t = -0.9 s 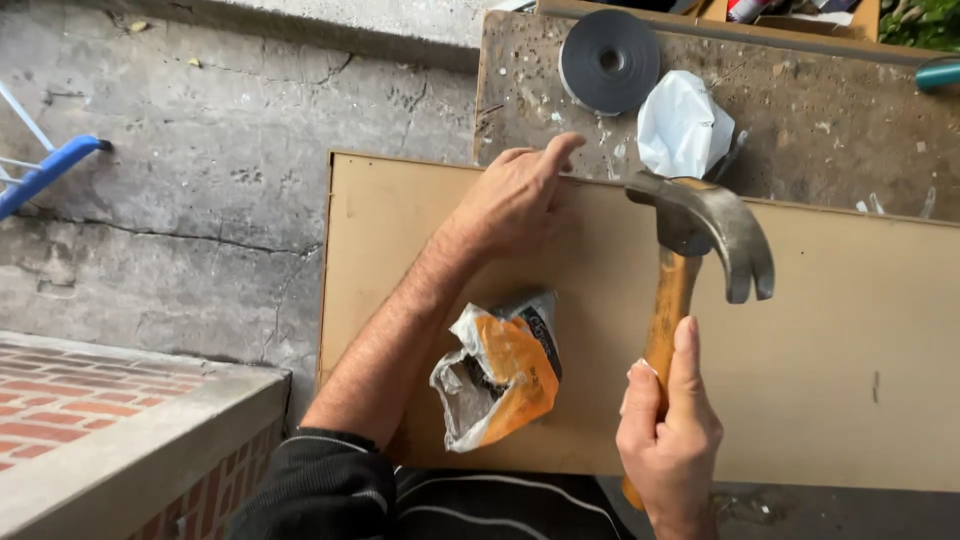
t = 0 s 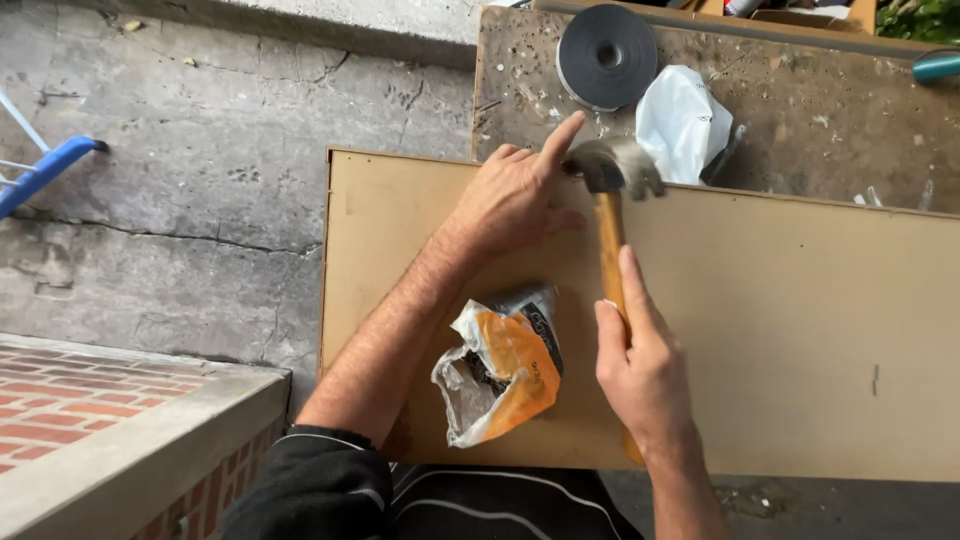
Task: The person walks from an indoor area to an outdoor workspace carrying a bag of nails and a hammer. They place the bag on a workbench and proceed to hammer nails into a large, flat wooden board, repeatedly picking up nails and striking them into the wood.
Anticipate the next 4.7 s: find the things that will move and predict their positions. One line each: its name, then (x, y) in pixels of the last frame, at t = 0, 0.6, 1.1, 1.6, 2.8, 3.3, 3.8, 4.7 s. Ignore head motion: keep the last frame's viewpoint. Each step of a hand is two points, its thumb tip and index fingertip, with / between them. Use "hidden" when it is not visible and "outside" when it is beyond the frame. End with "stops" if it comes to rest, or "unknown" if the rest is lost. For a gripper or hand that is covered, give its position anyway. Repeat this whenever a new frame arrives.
claw hammer with wooden handle: (612, 247) (610, 258) (647, 269) (646, 266) outside outside outside outside
left hand: (579, 230)/(574, 115) (579, 232)/(576, 112) (576, 231)/(573, 105) (580, 232)/(577, 106) (875, 461)/(891, 440) (895, 421)/(890, 412) outside outside
right hand: (607, 320)/(636, 266) (616, 329)/(641, 276) (635, 329)/(657, 269) (636, 332)/(662, 272) outside outside outside outside

